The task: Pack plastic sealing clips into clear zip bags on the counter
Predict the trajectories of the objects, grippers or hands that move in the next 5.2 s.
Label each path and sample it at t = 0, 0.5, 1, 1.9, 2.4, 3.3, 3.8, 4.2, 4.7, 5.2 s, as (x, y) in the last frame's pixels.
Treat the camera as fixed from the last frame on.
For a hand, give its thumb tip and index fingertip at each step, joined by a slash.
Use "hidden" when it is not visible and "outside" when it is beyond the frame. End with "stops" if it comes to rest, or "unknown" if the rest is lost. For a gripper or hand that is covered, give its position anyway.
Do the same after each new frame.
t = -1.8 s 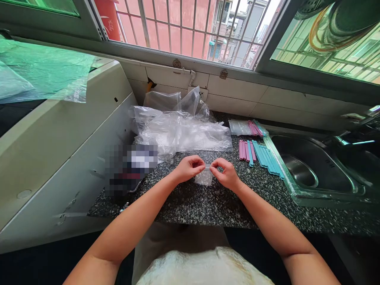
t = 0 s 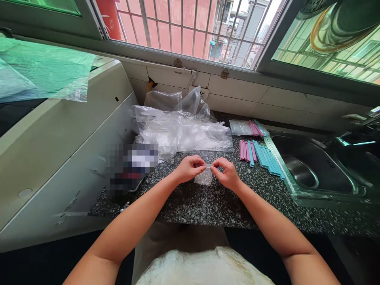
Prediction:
small clear zip bag: (204, 175) (204, 173) (204, 174) (204, 170) (204, 172) (203, 168) (202, 168) (201, 168) stops
left hand: (208, 167)/(204, 170) (206, 166)/(204, 168) (206, 166)/(204, 168) (205, 163)/(203, 165) (206, 164)/(204, 164) (204, 160)/(201, 163) (202, 159)/(200, 163) (201, 159)/(199, 162) (199, 157)/(197, 160) (199, 157)/(197, 160)

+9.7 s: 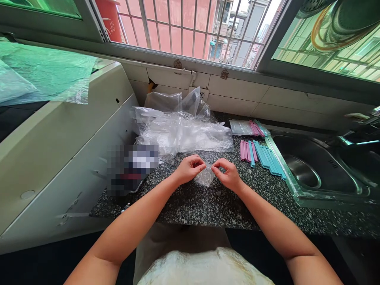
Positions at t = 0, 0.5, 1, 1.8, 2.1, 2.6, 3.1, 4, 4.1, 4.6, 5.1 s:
small clear zip bag: (205, 175) (207, 173) (206, 173) (209, 173) (212, 170) (212, 169) (216, 165) (209, 175) (209, 175) (209, 170) (208, 169)
right hand: (212, 167)/(213, 172) (215, 165)/(216, 170) (215, 165)/(216, 169) (216, 163)/(218, 168) (220, 160)/(222, 166) (220, 160)/(221, 166) (226, 156)/(226, 160) (215, 164)/(216, 168) (214, 165)/(215, 169) (216, 163)/(217, 165) (217, 161)/(218, 165)

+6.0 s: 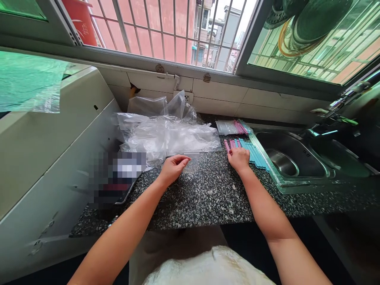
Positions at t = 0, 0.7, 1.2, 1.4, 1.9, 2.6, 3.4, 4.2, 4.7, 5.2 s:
small clear zip bag: (191, 164) (190, 165) (192, 166) (193, 167) (191, 169) stops
pink sealing clip: (228, 148) (228, 146) (202, 156) (197, 160) (195, 162) stops
left hand: (190, 160)/(191, 161) (188, 158)/(188, 163) (189, 160)/(192, 161) (191, 161)/(191, 164) (190, 163)/(191, 164) (192, 162)/(189, 166) (191, 156)/(187, 168) (188, 154)/(187, 167) (187, 155)/(187, 167) (188, 155)/(188, 165)
right hand: (229, 153)/(229, 153) (231, 150)/(233, 151) (208, 161)/(211, 163) (203, 165)/(207, 168) (203, 167)/(204, 168) (203, 167)/(204, 169) (200, 171)/(206, 172) (201, 170)/(205, 171) (202, 169)/(204, 168) (202, 168)/(204, 167)

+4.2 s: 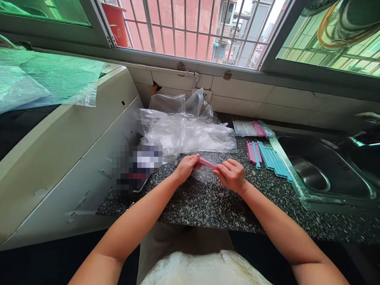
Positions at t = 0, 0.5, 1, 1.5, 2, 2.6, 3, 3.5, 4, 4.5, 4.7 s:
small clear zip bag: (204, 172) (204, 172) (204, 171) (204, 170) (202, 169) (201, 167) (200, 166) stops
pink sealing clip: (208, 164) (208, 163) (208, 162) (208, 162) (208, 162) (209, 160) (210, 160) (214, 161) (217, 161) (222, 161) (223, 161)
left hand: (202, 153)/(199, 166) (201, 154)/(200, 165) (202, 153)/(201, 163) (201, 152)/(202, 162) (201, 152)/(200, 162) (199, 149)/(200, 160) (198, 148)/(197, 158) (196, 147)/(196, 157) (195, 147)/(195, 156) stops
right hand: (214, 171)/(217, 172) (215, 170)/(217, 169) (215, 169)/(217, 167) (215, 168)/(217, 167) (216, 168)/(217, 166) (219, 166)/(219, 164) (221, 164)/(221, 163) (224, 164)/(224, 164) (224, 164)/(225, 163) (226, 163)/(227, 163) (227, 163)/(227, 163)

